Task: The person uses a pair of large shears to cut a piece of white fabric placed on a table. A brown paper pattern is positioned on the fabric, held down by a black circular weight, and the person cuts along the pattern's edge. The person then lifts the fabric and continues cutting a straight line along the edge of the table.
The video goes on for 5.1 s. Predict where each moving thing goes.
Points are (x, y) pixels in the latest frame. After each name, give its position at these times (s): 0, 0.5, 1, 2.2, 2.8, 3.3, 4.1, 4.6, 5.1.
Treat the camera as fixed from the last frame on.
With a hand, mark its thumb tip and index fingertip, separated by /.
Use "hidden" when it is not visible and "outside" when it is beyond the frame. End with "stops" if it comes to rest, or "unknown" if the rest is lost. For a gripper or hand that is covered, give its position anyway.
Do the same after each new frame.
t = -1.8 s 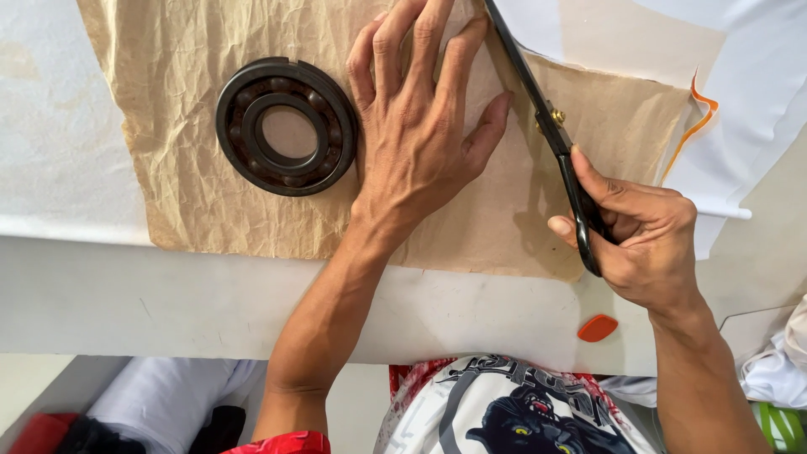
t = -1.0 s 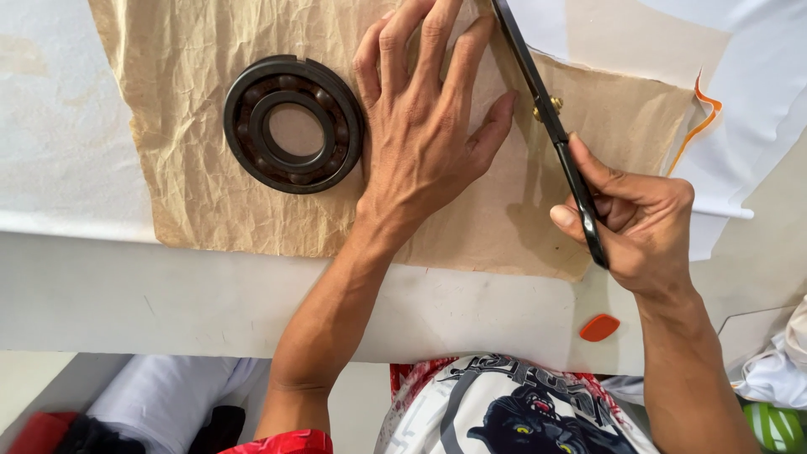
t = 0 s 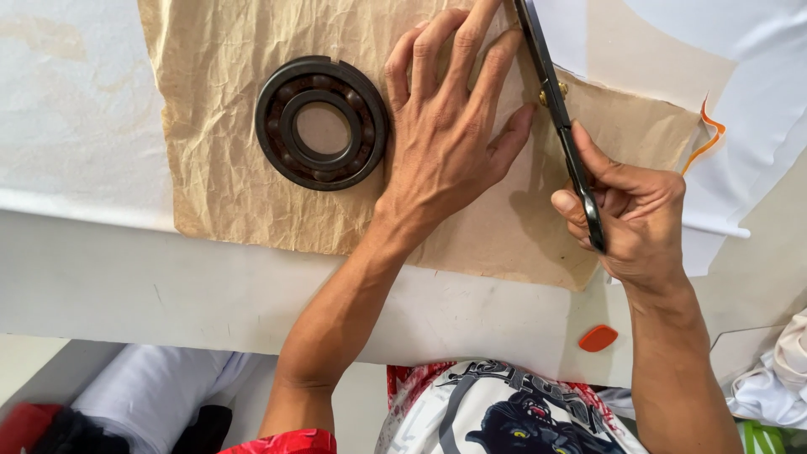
large black shears: (556, 103) (557, 94) (549, 86) (545, 62) (597, 47) (686, 66) (672, 30) (688, 28) (677, 25)
curved white fabric offcut: (662, 44) (662, 44) (662, 44) (662, 44) (692, 20) outside stops
left hand: (527, 97)/(512, 38) (525, 98)/(512, 40) (521, 101)/(517, 36) (522, 103)/(507, 44) (524, 107)/(504, 52) (520, 111)/(505, 55) (512, 109)/(502, 59) stops
right hand: (555, 198)/(573, 127) (561, 191)/(576, 120) (552, 182)/(568, 114) (548, 161)/(565, 86) (602, 148)/(619, 71) (763, 164)/(727, 75) (756, 105)/(711, 18) (763, 104)/(736, 19) (753, 105)/(727, 17)

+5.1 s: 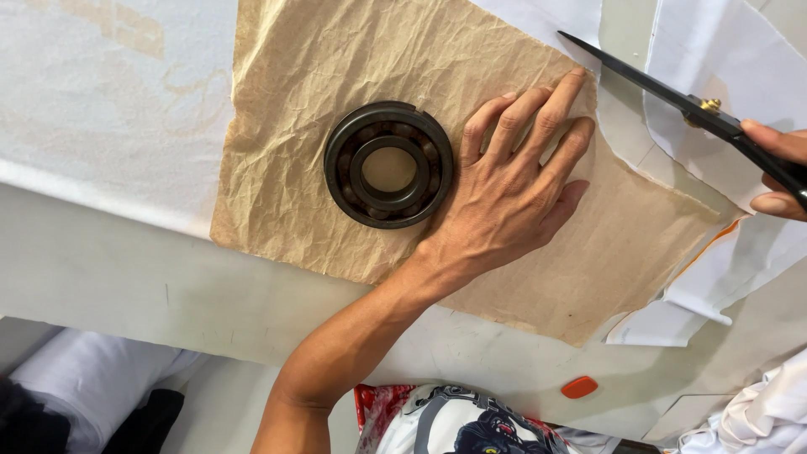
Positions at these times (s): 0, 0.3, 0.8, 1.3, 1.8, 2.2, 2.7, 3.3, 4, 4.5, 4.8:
large black shears: (704, 115) (695, 112) (682, 104) (679, 98) (674, 89) (672, 85) (661, 80) (644, 71) (624, 50) stops
left hand: (567, 176)/(578, 130) (567, 175)/(578, 130) (566, 177)/(578, 130) (564, 175)/(576, 131) (562, 172)/(577, 129) (564, 166)/(576, 129) (564, 163)/(574, 130) (560, 156)/(573, 128) (556, 149)/(572, 126) (543, 144)/(569, 127) (533, 162)/(566, 130)
right hand: (754, 201)/(749, 119) (746, 198)/(737, 115) (735, 196)/(724, 107) (725, 190)/(723, 103) (722, 184)/(716, 95) (726, 175)/(713, 86) (719, 174)/(699, 80) (703, 168)/(677, 68) (688, 152)/(653, 51) (686, 148)/(654, 45) (697, 146)/(662, 40)

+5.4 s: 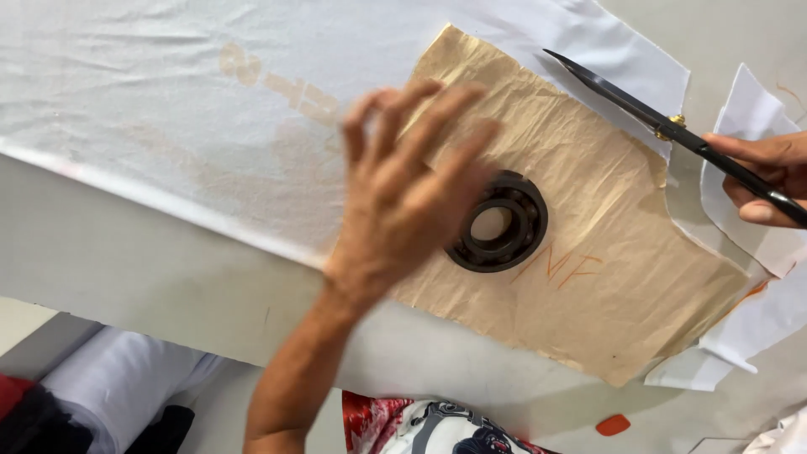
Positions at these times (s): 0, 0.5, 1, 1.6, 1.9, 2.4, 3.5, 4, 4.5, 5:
large black shears: (673, 130) (662, 131) (657, 127) (648, 117) (643, 115) (634, 100) (606, 80) (589, 67) (576, 57) (557, 45)
left hand: (503, 147)/(498, 118) (443, 117)/(432, 98) (437, 113)/(430, 96) (432, 109)/(427, 93) (429, 106)/(424, 94) (416, 103)/(417, 94) (402, 92)/(408, 88) (397, 85)/(404, 85) (396, 81)/(400, 80) (381, 71)/(391, 83)
right hand: (743, 217)/(707, 133) (722, 220)/(694, 135) (715, 216)/(690, 130) (706, 203)/(677, 118) (705, 204)/(673, 116) (694, 188)/(665, 104) (663, 174)/(635, 81) (643, 158)/(623, 68) (636, 148)/(611, 56) (614, 138)/(588, 47)

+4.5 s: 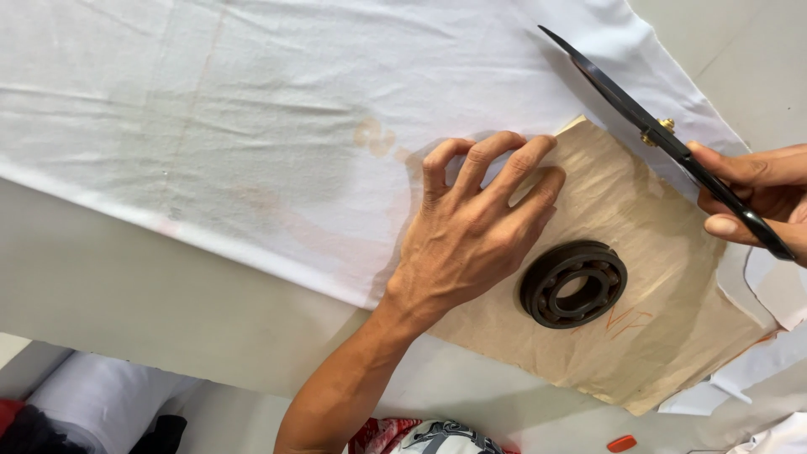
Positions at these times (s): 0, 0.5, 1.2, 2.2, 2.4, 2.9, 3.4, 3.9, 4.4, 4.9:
large black shears: (659, 135) (648, 125) (634, 108) (616, 80) (617, 78) (602, 58) (589, 42) (570, 19) outside outside
left hand: (541, 176)/(548, 177) (534, 170)/(541, 181) (513, 175)/(533, 180) (504, 178)/(527, 186) (506, 176)/(526, 182) (508, 176)/(521, 182) (506, 178)/(521, 185) (507, 188)/(524, 186) stops
right hand: (708, 227)/(696, 143) (695, 220)/(680, 135) (680, 208)/(669, 118) (664, 182)/(650, 87) (664, 181)/(651, 88) (650, 166)/(633, 66) (637, 149)/(622, 46) (630, 128)/(606, 21) (613, 108)/(589, 0) (596, 104)/outside

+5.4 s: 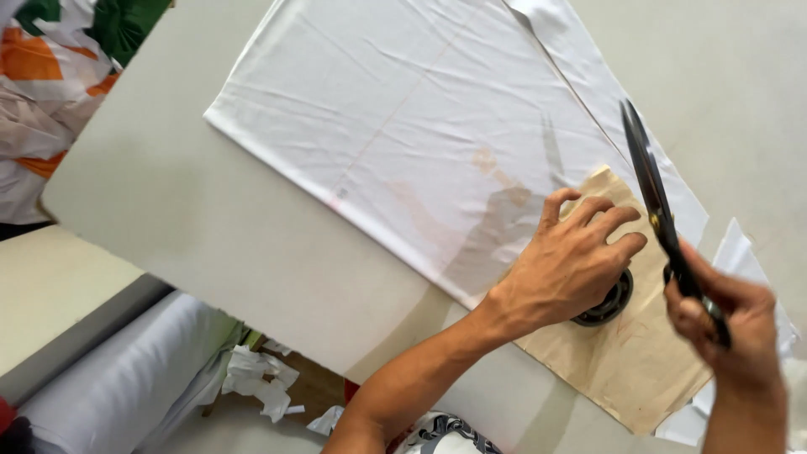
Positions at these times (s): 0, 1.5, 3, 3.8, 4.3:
large black shears: (663, 224) (438, 382) (276, 271) (279, 265) (295, 247)
left hand: (616, 250)/(631, 243) (208, 128)/(200, 107) (299, 154)/(343, 2) stops
right hand: (676, 306)/(684, 246) (426, 445)/(445, 401) (218, 339)/(264, 294) (208, 330)/(268, 295) (232, 308)/(281, 274)

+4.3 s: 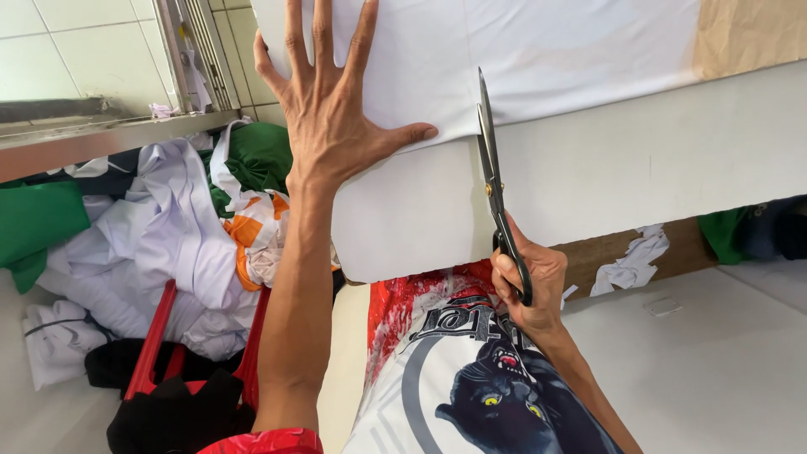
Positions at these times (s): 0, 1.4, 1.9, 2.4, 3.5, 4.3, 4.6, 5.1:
large black shears: (494, 190) (491, 137) (490, 123) (484, 103) (474, 35) (468, 2) outside outside
right hand: (497, 259)/(503, 215) (499, 209)/(500, 166) (502, 195)/(500, 153) (491, 185)/(497, 131) (484, 115)/(490, 71) (482, 85)/(485, 43) (492, 47)/(479, 54) (489, 27)/(497, 65)

